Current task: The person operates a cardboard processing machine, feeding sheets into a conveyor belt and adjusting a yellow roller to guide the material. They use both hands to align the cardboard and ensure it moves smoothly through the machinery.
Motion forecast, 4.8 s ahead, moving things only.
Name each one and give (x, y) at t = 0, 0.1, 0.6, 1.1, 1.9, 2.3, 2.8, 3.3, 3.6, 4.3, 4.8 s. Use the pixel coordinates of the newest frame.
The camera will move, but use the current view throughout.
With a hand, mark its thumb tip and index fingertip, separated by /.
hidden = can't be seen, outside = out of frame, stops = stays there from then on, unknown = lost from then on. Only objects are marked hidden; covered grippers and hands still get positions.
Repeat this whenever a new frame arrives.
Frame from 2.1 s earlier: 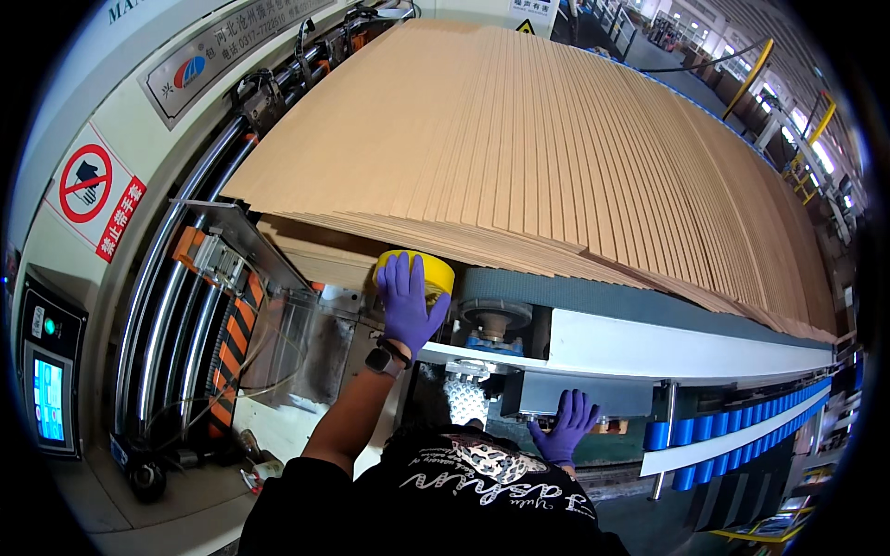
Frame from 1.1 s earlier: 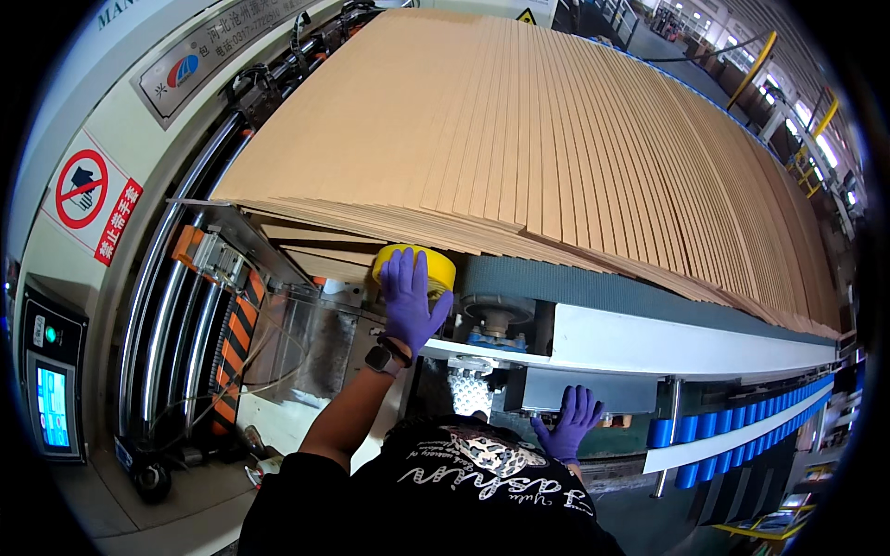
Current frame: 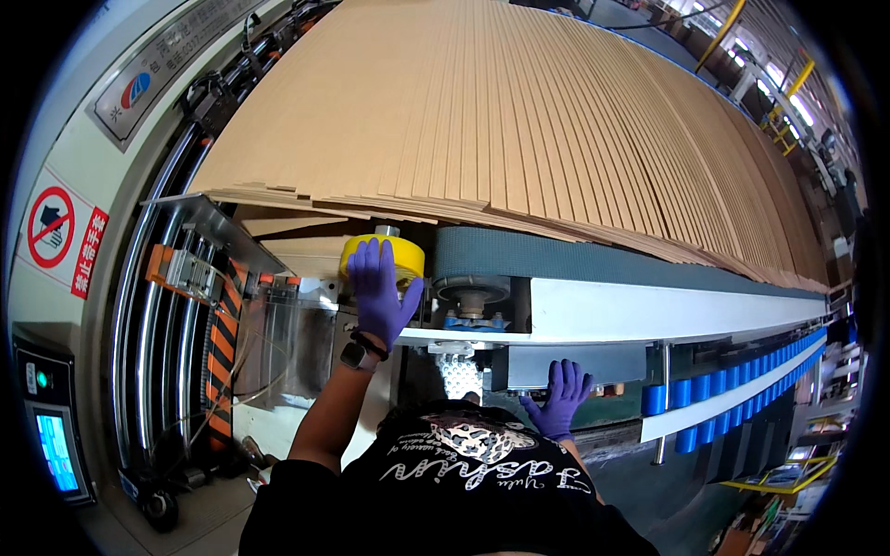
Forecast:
stack of overlapping brown cardboard sheets: (494, 118) (494, 118) (494, 118) (494, 118) (494, 118) (498, 92) (483, 92) (476, 105) (478, 109) (474, 115) (465, 116)
left hand: (417, 280)/(387, 243) (417, 280)/(388, 243) (417, 282)/(390, 244) (408, 257)/(388, 232) (388, 242)/(389, 241) (381, 235)/(385, 241) (364, 227)/(361, 243) (356, 244)/(359, 242) (361, 236)/(360, 235) (407, 227)/(391, 236) (403, 230)/(397, 236)

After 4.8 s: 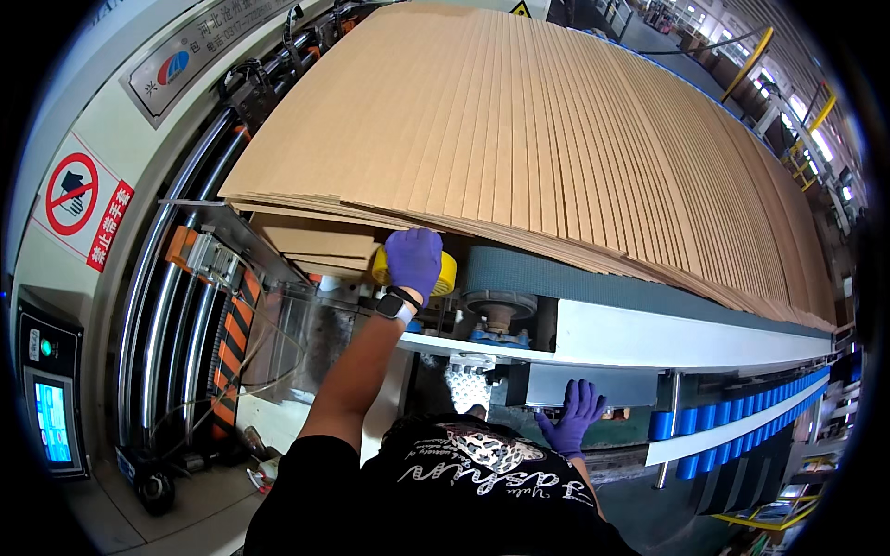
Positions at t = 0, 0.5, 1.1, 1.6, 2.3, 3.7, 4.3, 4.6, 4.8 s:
stack of overlapping brown cardboard sheets: (517, 136) (522, 133) (555, 141) (538, 134) (521, 132) (520, 133) (523, 136) (516, 130) (512, 132)
left hand: (437, 239)/(430, 244) (437, 240)/(428, 244) (539, 279)/(527, 260) (566, 285)/(553, 273) (524, 272)/(513, 263) (521, 265)/(507, 258) (424, 239)/(410, 229) (323, 195)/(291, 166) (318, 193)/(291, 167)

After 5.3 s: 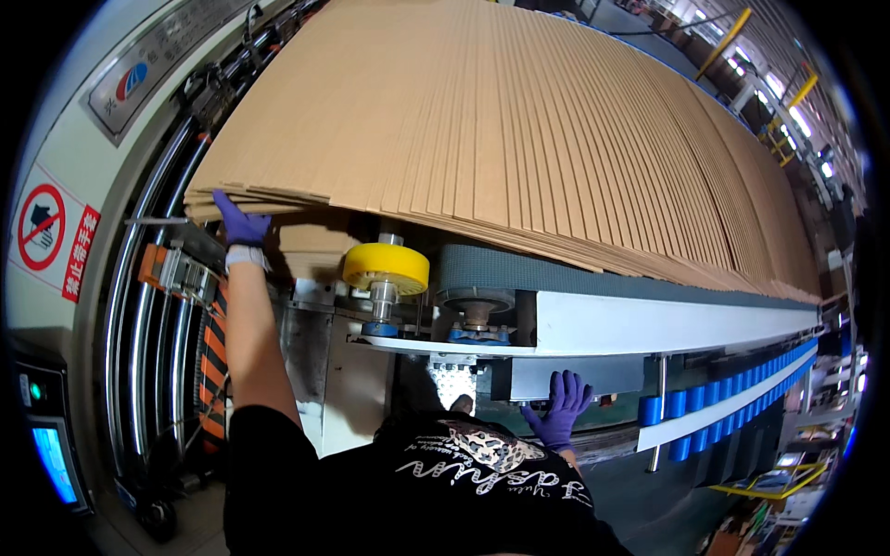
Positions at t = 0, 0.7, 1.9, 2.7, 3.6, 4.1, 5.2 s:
left hand: (222, 189)/(244, 186) (482, 348)/(481, 316) (474, 350)/(476, 323) (502, 261)/(519, 204) (521, 252)/(538, 202) stops
right hand: (524, 406)/(558, 374) (523, 407)/(558, 373) (518, 405)/(550, 373) (630, 282)/(646, 282) (655, 249)/(659, 255) (576, 373)/(595, 355) (518, 406)/(557, 369)

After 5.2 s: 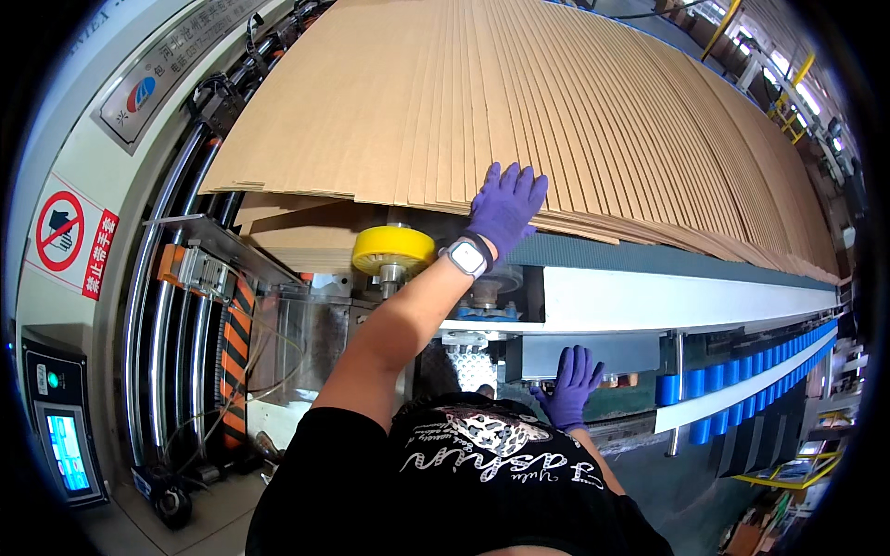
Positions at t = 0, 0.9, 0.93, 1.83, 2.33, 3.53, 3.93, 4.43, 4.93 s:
stack of overlapping brown cardboard sheets: (494, 114) (490, 106) (491, 105) (517, 103) (511, 105) (484, 111) (486, 105) (487, 103) (490, 113)
left hand: (531, 228)/(541, 179) (479, 226)/(486, 174) (476, 226)/(482, 173) (566, 257)/(580, 197) (601, 230)/(604, 195) (486, 208)/(487, 175) (457, 205)/(457, 172) (427, 194)/(425, 163) (346, 173)/(345, 156)

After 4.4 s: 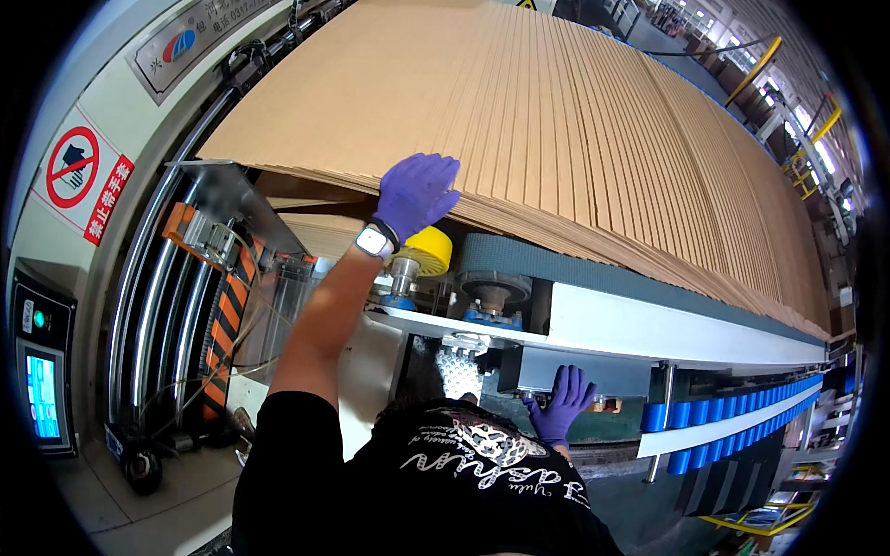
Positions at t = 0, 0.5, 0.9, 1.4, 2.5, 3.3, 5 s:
stack of overlapping brown cardboard sheets: (517, 117) (516, 126) (579, 153) (550, 130) (515, 117) stops
left hand: (452, 194)/(455, 164) (375, 161)/(377, 144) (458, 210)/(462, 163) (517, 245)/(536, 200) (495, 346)/(499, 309) (505, 348)/(506, 310) (510, 348)/(511, 322)
right hand: (528, 396)/(565, 368) (523, 396)/(562, 367) (571, 382)/(592, 361) (677, 260)/(682, 277) (528, 400)/(554, 367) (537, 395)/(564, 364) (541, 398)/(572, 367)

